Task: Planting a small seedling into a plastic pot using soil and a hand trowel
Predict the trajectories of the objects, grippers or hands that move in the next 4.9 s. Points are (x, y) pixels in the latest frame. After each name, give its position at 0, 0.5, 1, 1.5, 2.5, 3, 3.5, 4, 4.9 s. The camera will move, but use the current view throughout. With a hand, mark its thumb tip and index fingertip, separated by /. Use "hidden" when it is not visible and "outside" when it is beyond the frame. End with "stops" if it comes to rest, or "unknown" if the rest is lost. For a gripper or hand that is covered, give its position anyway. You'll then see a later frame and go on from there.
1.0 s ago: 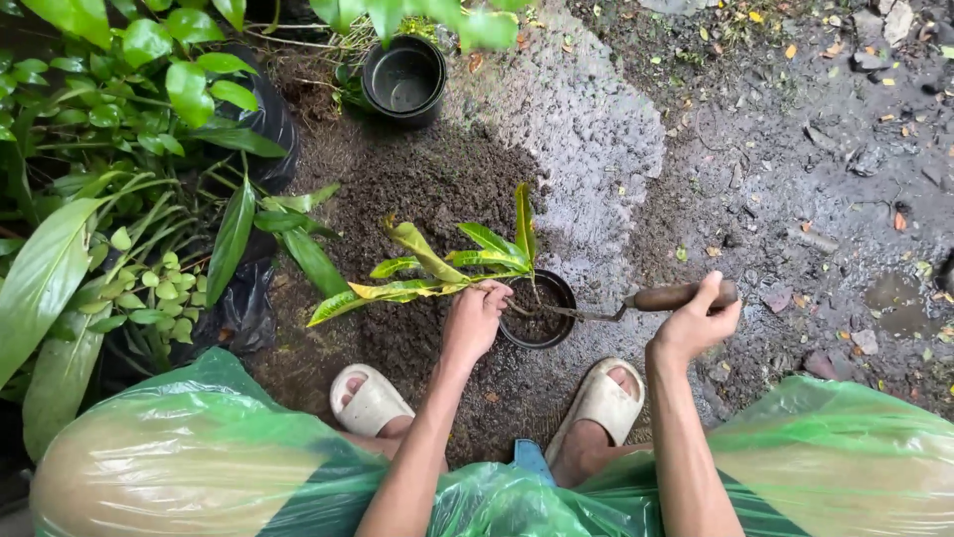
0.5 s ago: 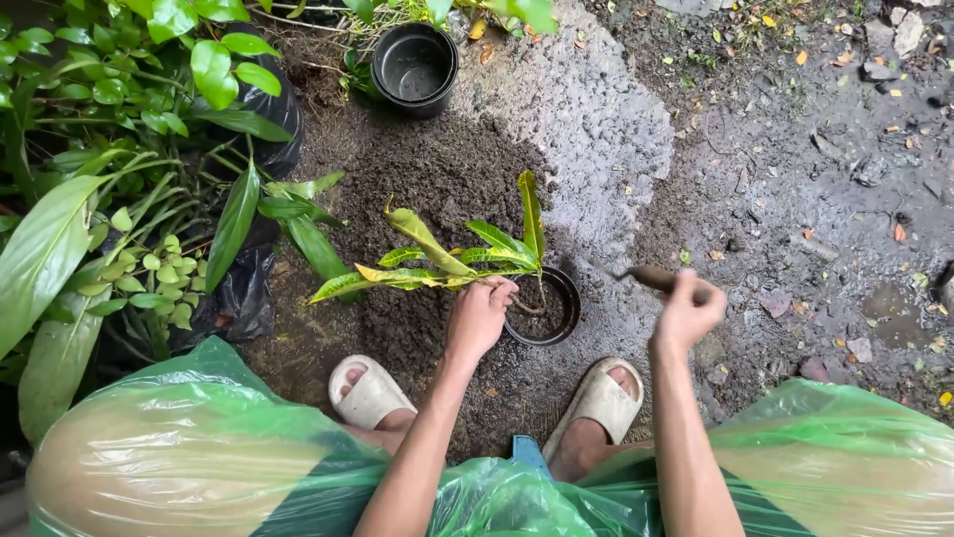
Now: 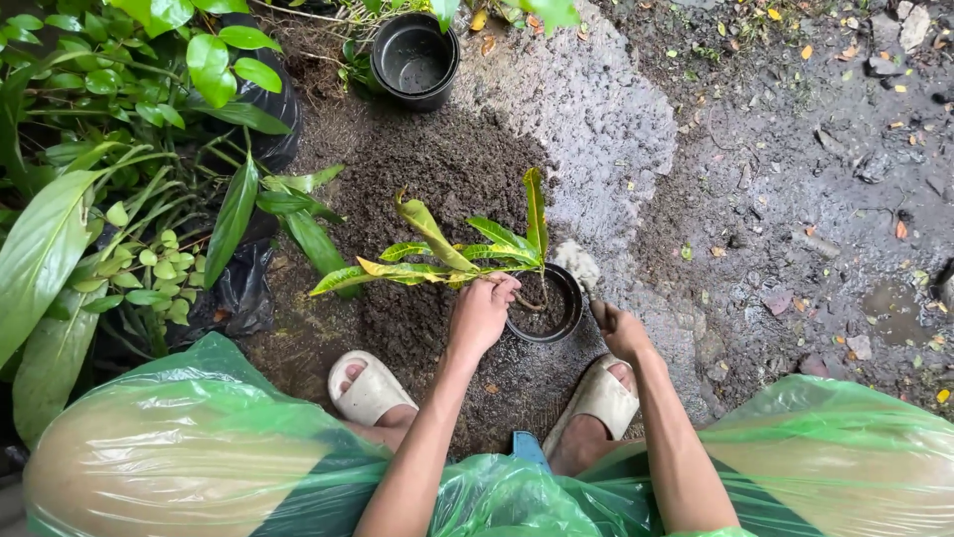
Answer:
hand trowel with brown handle: (592, 295) (575, 266) (610, 273) (615, 307) (583, 292) stops
right hand: (596, 339)/(598, 307) (591, 289)/(586, 272) (644, 295)/(630, 280) (654, 330)/(646, 310) (584, 301)/(584, 291) (579, 301)/(579, 293) stops

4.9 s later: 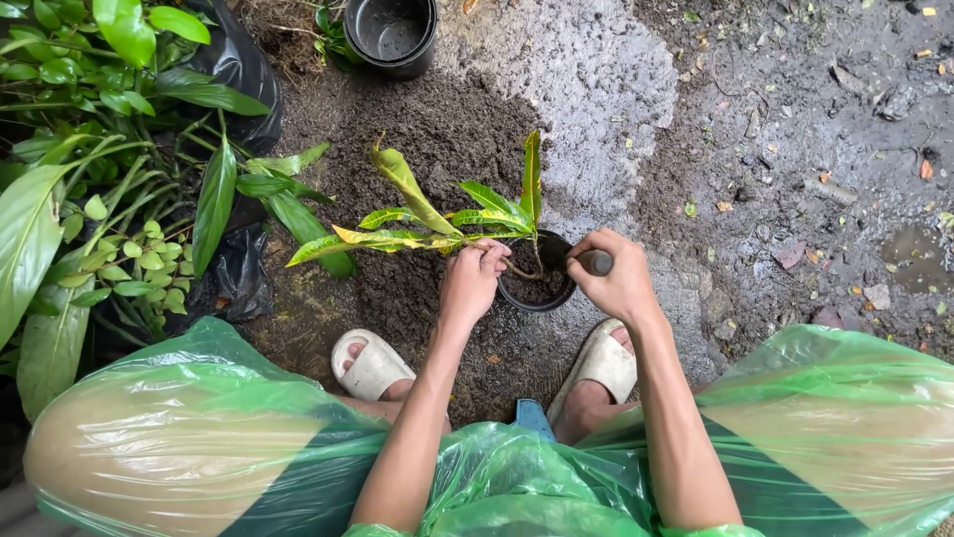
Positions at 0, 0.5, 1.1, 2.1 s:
right hand: (573, 267)/(573, 259) (584, 256)/(584, 250) stops

